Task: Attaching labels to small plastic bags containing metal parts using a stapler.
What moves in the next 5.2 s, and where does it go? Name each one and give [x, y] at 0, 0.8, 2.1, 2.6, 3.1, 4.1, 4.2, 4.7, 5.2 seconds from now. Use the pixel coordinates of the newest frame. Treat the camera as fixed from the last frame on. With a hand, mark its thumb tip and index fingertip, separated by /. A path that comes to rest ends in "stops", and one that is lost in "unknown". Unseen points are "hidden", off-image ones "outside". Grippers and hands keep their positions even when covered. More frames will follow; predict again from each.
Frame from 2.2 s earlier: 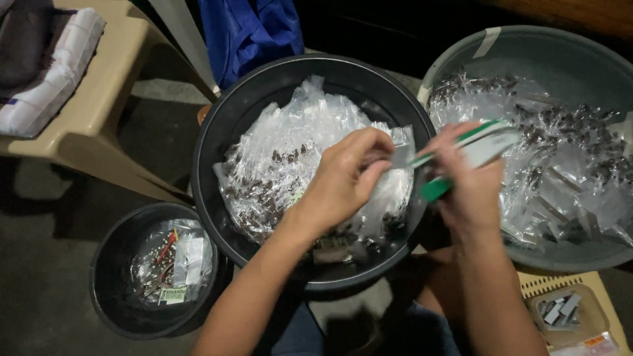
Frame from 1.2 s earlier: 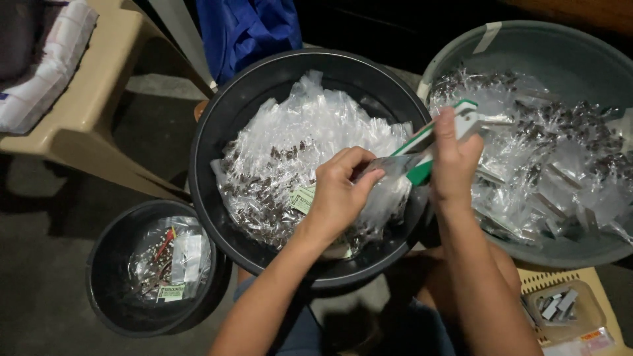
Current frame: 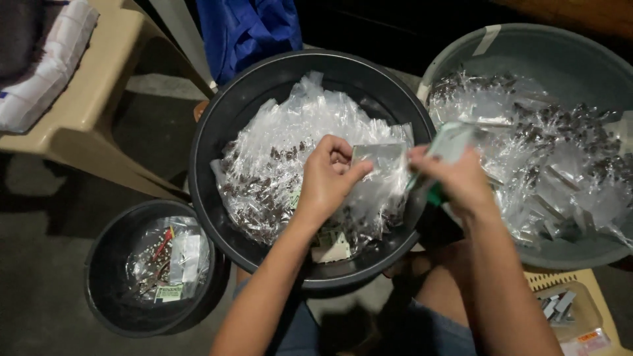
green and white stapler: [443, 153] [426, 167] outside hidden hidden [500, 132] [497, 133] [446, 131] [458, 149]
small plastic bags on a green label: [378, 178] [378, 182] [540, 130] hidden hidden hidden hidden hidden hidden
small plastic bags on a green label: hidden hidden [308, 204] [313, 207] [315, 194] [456, 113] [452, 118] [386, 135] [404, 169]
left hand: [372, 169]/[351, 154] [355, 172]/[354, 155] [355, 230]/[363, 221] [303, 217]/[305, 195] [305, 202]/[301, 194] [344, 144]/[344, 154] [348, 130]/[349, 139] [386, 158]/[384, 153] [403, 158]/[415, 152]
right hand: [406, 157]/[421, 152] [399, 178]/[413, 167] [567, 109]/[588, 103] unknown

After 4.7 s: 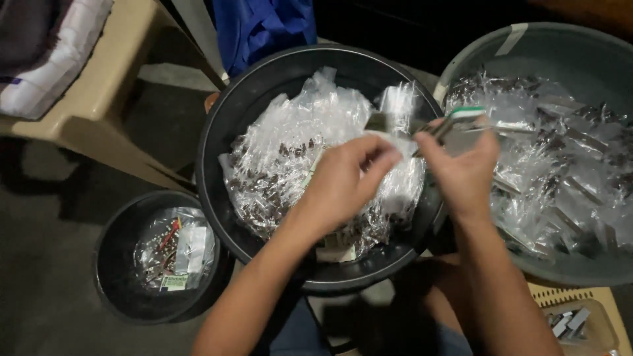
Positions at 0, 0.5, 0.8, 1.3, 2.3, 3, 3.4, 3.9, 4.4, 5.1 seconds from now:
green and white stapler: [458, 132] [469, 151] [463, 152] [495, 135] [488, 127] [523, 138] [459, 147] [489, 147] [506, 144] [476, 128]
small plastic bags on a green label: [396, 133] [411, 170] [399, 163] [405, 172] [424, 135] [459, 136] [406, 156] [415, 158] [408, 161] [398, 164]
left hand: [394, 157]/[392, 152] [411, 158]/[424, 152] [395, 166]/[401, 149] [389, 170]/[397, 166] [430, 135]/[427, 125] [369, 143]/[363, 154] [396, 124]/[383, 133] [408, 150]/[413, 123] [393, 157]/[395, 143] [389, 158]/[388, 147]
right hand: [414, 140]/[439, 126] [418, 161]/[439, 144] [434, 156]/[451, 138] [506, 107]/[477, 112] [447, 130]/[467, 117] [482, 134]/[533, 136] [427, 147]/[450, 136] [436, 147]/[455, 143] [469, 133]/[491, 122] [443, 106]/[451, 116]

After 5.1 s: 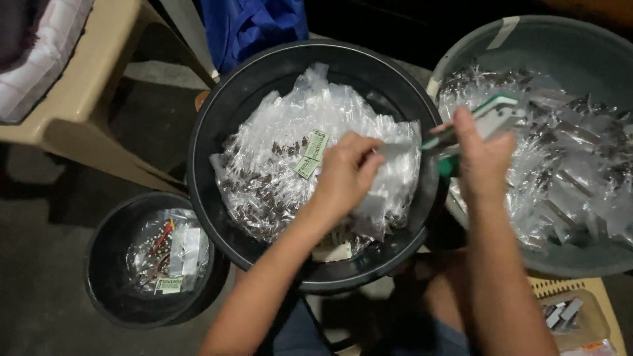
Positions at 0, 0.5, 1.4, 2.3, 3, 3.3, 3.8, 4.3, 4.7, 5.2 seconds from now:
green and white stapler: [475, 129] [561, 141] [462, 136] [477, 162] [454, 130] [453, 132] [467, 134] [446, 135] [444, 167] [419, 175]
small plastic bags on a green label: [396, 166] [501, 114] [410, 152] [411, 175] [401, 181] [396, 180] [390, 177] [387, 181] [390, 172] [380, 172]
left hand: [386, 160]/[385, 149] [392, 135]/[384, 133] [402, 153]/[394, 141] [407, 168]/[421, 151] [404, 176]/[400, 162] [395, 176]/[386, 165] [390, 173]/[378, 160] [388, 176]/[376, 161] [396, 179]/[364, 149] [363, 172]/[358, 163]
right hand: [441, 106]/[449, 116] [526, 126]/[563, 126] [420, 140]/[442, 133] [428, 156]/[455, 148] [448, 98]/[443, 119] [446, 110]/[440, 133] [492, 108]/[453, 123] [437, 109]/[433, 131] [410, 168]/[427, 161] [399, 181]/[410, 171]

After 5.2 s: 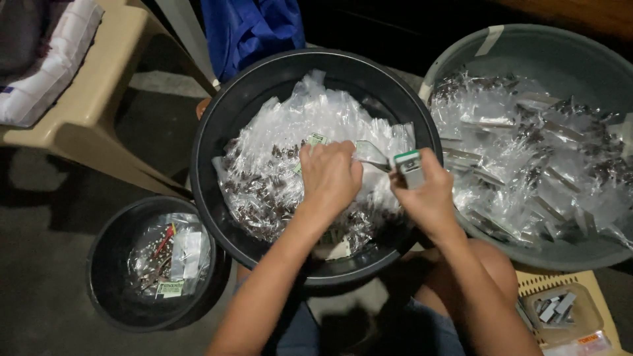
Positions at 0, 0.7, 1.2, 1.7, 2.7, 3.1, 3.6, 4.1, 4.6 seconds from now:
green and white stapler: [409, 170] [429, 177] [449, 140] [470, 138] [511, 134] [408, 158] [468, 147] [520, 147] [442, 157]
small plastic bags on a green label: [373, 168] [383, 189] [402, 187] hidden hidden hidden hidden hidden hidden
small plastic bags on a green label: [304, 167] [304, 167] [304, 167] [304, 167] [294, 162] [335, 150] [426, 136] [472, 128] [398, 160]
left hand: [357, 170]/[353, 161] [381, 187]/[390, 140] [392, 232]/[390, 217] [332, 220]/[334, 208] [294, 174]/[294, 170] [339, 158]/[332, 145] [429, 149]/[418, 145] [364, 161]/[363, 172] [376, 142]/[371, 146]
right hand: [391, 176]/[401, 166] [405, 183]/[416, 172] [431, 168]/[436, 144] unknown

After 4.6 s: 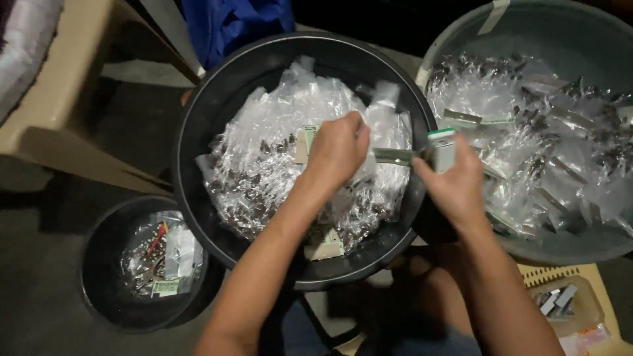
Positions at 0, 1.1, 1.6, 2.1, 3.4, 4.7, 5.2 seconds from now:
green and white stapler: [441, 151] [473, 140] [434, 139] [508, 110] [542, 136] [477, 137] [453, 128]
small plastic bags on a green label: [394, 156] [382, 171] [390, 186] [404, 129] [483, 117] [427, 153] [395, 145]
left hand: [370, 137]/[365, 141] [385, 165]/[382, 149] [401, 183]/[393, 177] [408, 131]/[405, 128] [380, 157]/[372, 150] [360, 149]/[358, 145] [378, 193]/[371, 174]
right hand: [416, 163]/[436, 147] [485, 121]/[482, 117] [428, 114]/[429, 143] [488, 91]/[485, 98] [508, 122]/[542, 124] [437, 157]/[459, 136] [415, 140]/[433, 127]

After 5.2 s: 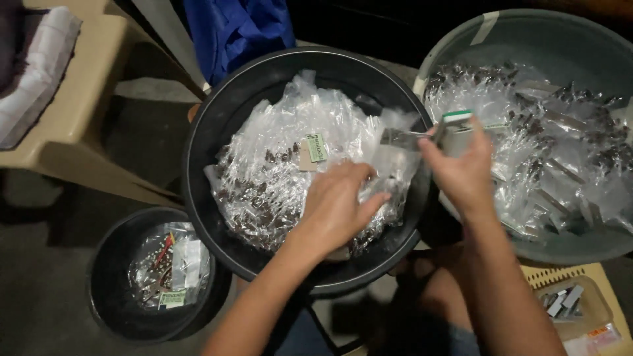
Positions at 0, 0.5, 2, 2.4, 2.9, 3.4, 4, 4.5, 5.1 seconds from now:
green and white stapler: [453, 133] [469, 148] [502, 141] [515, 143] [443, 155] [464, 157] [457, 161] [430, 166] [443, 171]
small plastic bags on a green label: [398, 151] [409, 173] [440, 129] [455, 126] [387, 169] [390, 160] [382, 172] [374, 176] [378, 190]
left hand: [382, 197]/[375, 179] [402, 174]/[409, 158] [380, 146]/[375, 152] [354, 168]/[349, 177] [372, 135]/[359, 140] [409, 152]/[398, 101] [390, 161]/[391, 130] [373, 147]/[378, 141] [368, 168]/[391, 157]
right hand: [417, 146]/[434, 133] [421, 160]/[436, 152] [470, 135]/[500, 129] [485, 137]/[524, 135] [403, 167]/[413, 156] [415, 158]/[435, 150] [407, 161]/[434, 149] [383, 177]/[408, 159] [390, 174]/[417, 160]

